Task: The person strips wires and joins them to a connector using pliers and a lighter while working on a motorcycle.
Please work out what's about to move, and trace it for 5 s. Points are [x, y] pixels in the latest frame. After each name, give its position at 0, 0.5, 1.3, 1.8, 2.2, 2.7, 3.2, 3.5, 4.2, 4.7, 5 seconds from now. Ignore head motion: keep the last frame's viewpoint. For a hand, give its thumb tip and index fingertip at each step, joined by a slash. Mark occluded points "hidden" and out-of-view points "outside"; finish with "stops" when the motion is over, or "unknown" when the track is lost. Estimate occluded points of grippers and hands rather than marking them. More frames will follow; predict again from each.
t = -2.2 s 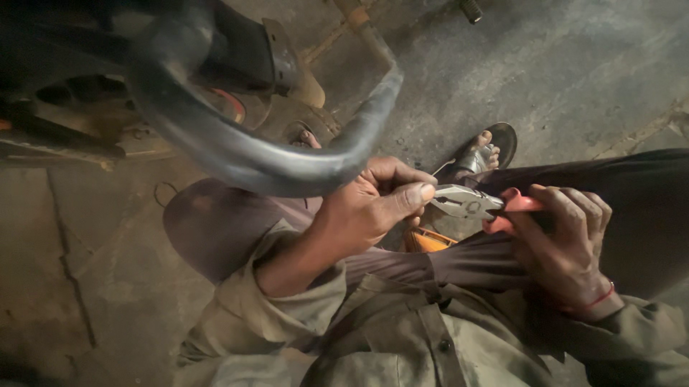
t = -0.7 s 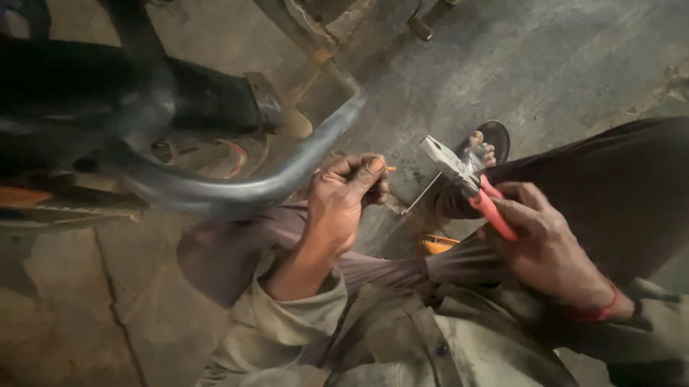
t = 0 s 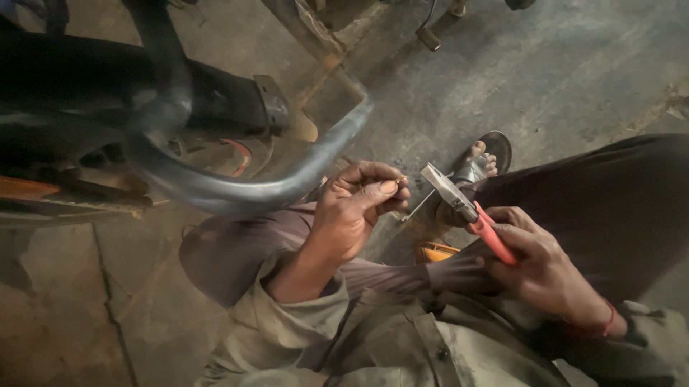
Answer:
red-handled pliers: [470, 215] [459, 246] [456, 249] [457, 253] [460, 253] [468, 248] [484, 231] [461, 205] [473, 197] [473, 234] [495, 240]
short yellow wire piece: [401, 181] [400, 197] [400, 203] [397, 217] [400, 217] [407, 213] [414, 225] [436, 243] [442, 246] [423, 224] [415, 223]
left hand: [386, 185]/[392, 177] [389, 196]/[388, 188] [392, 204]/[393, 196] [390, 215]/[397, 210] [393, 216]/[400, 211] [403, 218]/[407, 206] [403, 240]/[409, 227] [418, 255]/[422, 242] [431, 250]/[434, 245] [410, 219]/[412, 232] [406, 216]/[394, 232]
right hand: [488, 265]/[471, 228] [484, 302]/[452, 265] [477, 299]/[451, 274] [484, 301]/[458, 273] [485, 299]/[462, 273] [496, 298]/[473, 271] [483, 287]/[478, 267] [452, 268]/[447, 248] [458, 258]/[455, 247] [472, 263]/[474, 237] [505, 266]/[510, 246]

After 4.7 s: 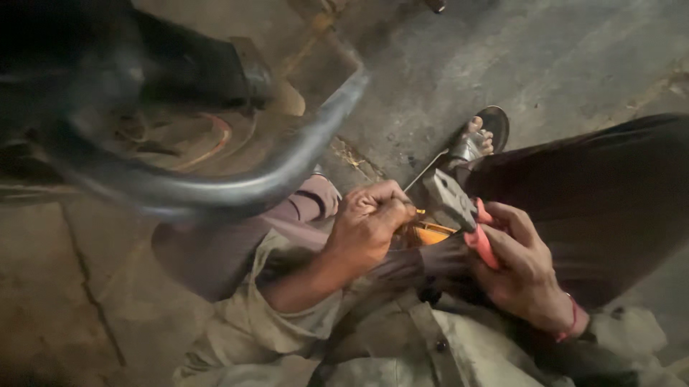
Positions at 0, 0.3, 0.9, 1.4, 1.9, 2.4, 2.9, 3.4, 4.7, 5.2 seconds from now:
red-handled pliers: [469, 220] [492, 226] [494, 228] [493, 229] [487, 232] [494, 241] [494, 245] [497, 249] [501, 258] [501, 261]
short yellow wire piece: [419, 212] [410, 210] [414, 226] hidden hidden hidden hidden hidden hidden hidden
left hand: [405, 206]/[407, 219] [401, 203]/[387, 220] [403, 212]/[387, 224] [405, 206]/[390, 218] [405, 200]/[391, 212] [412, 211]/[397, 220] [414, 218]/[398, 225] [416, 222]/[399, 231] [413, 236]/[394, 247] [419, 250]/[408, 253]
right hand: [467, 250]/[470, 224] [500, 253]/[507, 233] [510, 254]/[513, 233] [519, 244]/[521, 224] [521, 268]/[523, 232] [532, 274]/[519, 240] [547, 274]/[523, 250] [545, 259]/[532, 238] [543, 279]/[536, 247] [538, 279]/[537, 248]

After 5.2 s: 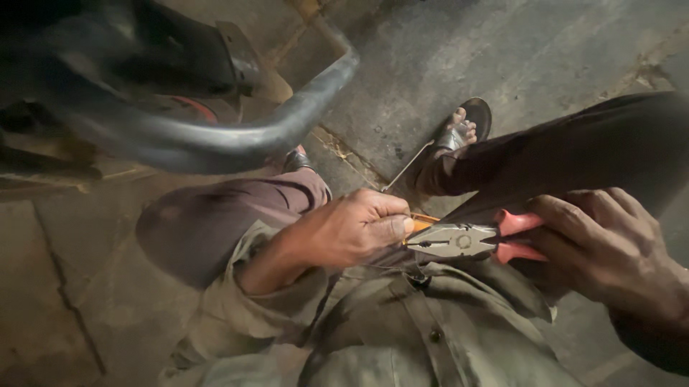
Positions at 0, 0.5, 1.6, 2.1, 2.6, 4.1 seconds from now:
red-handled pliers: [492, 240] [488, 240] [447, 228] [447, 218] [449, 215] [445, 234]
short yellow wire piece: hidden [408, 246] [389, 151] [388, 149] [392, 148] [400, 160]
left hand: [413, 228]/[402, 233] [413, 233]/[398, 248] [371, 150]/[380, 145] [372, 151]/[379, 140] [382, 153]/[388, 144] [393, 163]/[383, 166]
right hand: [527, 256]/[526, 225] [510, 246]/[513, 220] [495, 296]/[470, 277] [491, 290]/[466, 270] [497, 292]/[462, 276] [473, 303]/[470, 293]

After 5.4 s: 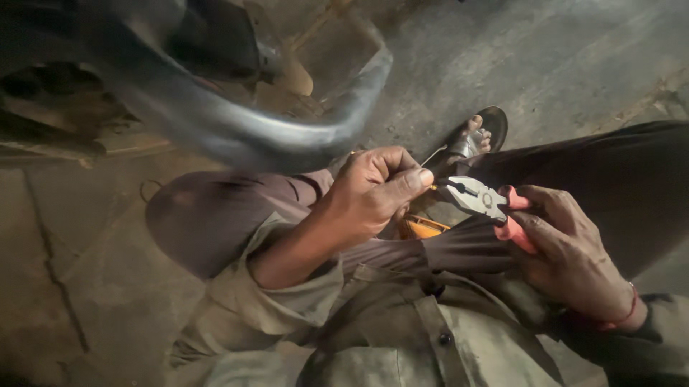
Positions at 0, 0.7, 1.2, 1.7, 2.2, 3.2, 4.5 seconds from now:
red-handled pliers: [502, 210] [501, 217] [504, 227] [500, 199] [462, 243] [464, 238] [503, 199]
short yellow wire piece: [433, 187] [436, 196] [430, 176] [425, 155] [422, 158] hidden [431, 165]
left hand: [427, 175]/[421, 190] [434, 186]/[432, 197] [438, 203]/[435, 202] [419, 158]/[422, 157] [410, 162]/[415, 157] [420, 170]/[416, 159] [413, 160]/[419, 165]
right hand: [509, 236]/[505, 215] [503, 236]/[512, 221] [505, 256]/[507, 237] [503, 265]/[489, 215] [511, 318]/[473, 288] [503, 312]/[480, 292] [503, 256]/[499, 213]

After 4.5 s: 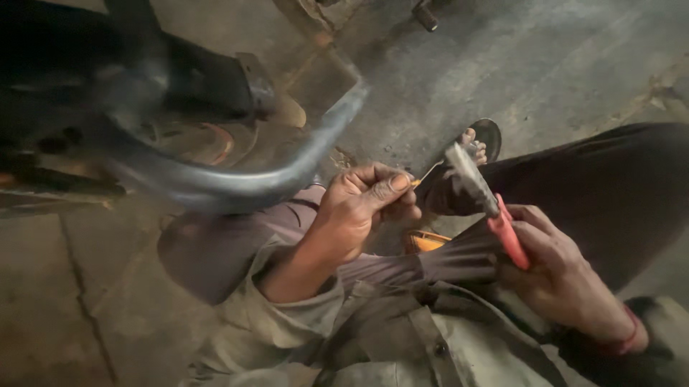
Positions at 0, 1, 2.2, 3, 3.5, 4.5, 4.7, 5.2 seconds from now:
red-handled pliers: [492, 210] [493, 207] [503, 215] [497, 211] [424, 160] [384, 151] [388, 156] [388, 156]
left hand: [397, 179]/[404, 183] [410, 190]/[420, 180] [417, 207]/[412, 196] [413, 197]/[420, 190] [410, 194]/[424, 189] [405, 180]/[412, 186] [401, 170]/[406, 179] [401, 163]/[414, 173]
right hand: [498, 266]/[489, 224] [499, 235]/[497, 212] [517, 252]/[517, 215] [511, 243]/[511, 219] [433, 199]/[424, 179] [376, 173]/[373, 167] [373, 112]/[360, 111] [437, 179]/[421, 167]

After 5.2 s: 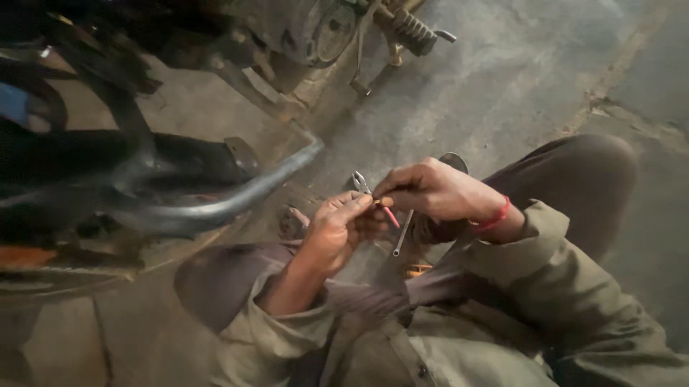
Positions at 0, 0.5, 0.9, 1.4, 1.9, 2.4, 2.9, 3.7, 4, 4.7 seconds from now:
short yellow wire piece: [377, 201] [399, 198] [396, 207] [419, 186] [296, 112] [217, 72] [115, 21] [124, 39] hidden hidden
left hand: [362, 196]/[375, 203] [381, 193]/[390, 199] [382, 200]/[393, 203] [419, 209]/[423, 196] [86, 64]/[64, 44] [123, 46]/[120, 32] [142, 38]/[144, 28] [129, 37]/[128, 27] [133, 42]/[136, 32] [138, 38]/[145, 27]
right hand: [387, 202]/[375, 196] [412, 211]/[406, 203] [412, 221]/[404, 206] [427, 192]/[416, 188] [313, 114]/[298, 101] [242, 41]/[204, 39] [139, 51]/[101, 27] [144, 44]/[149, 42] [129, 51]/[85, 34] [132, 53]/[125, 46]

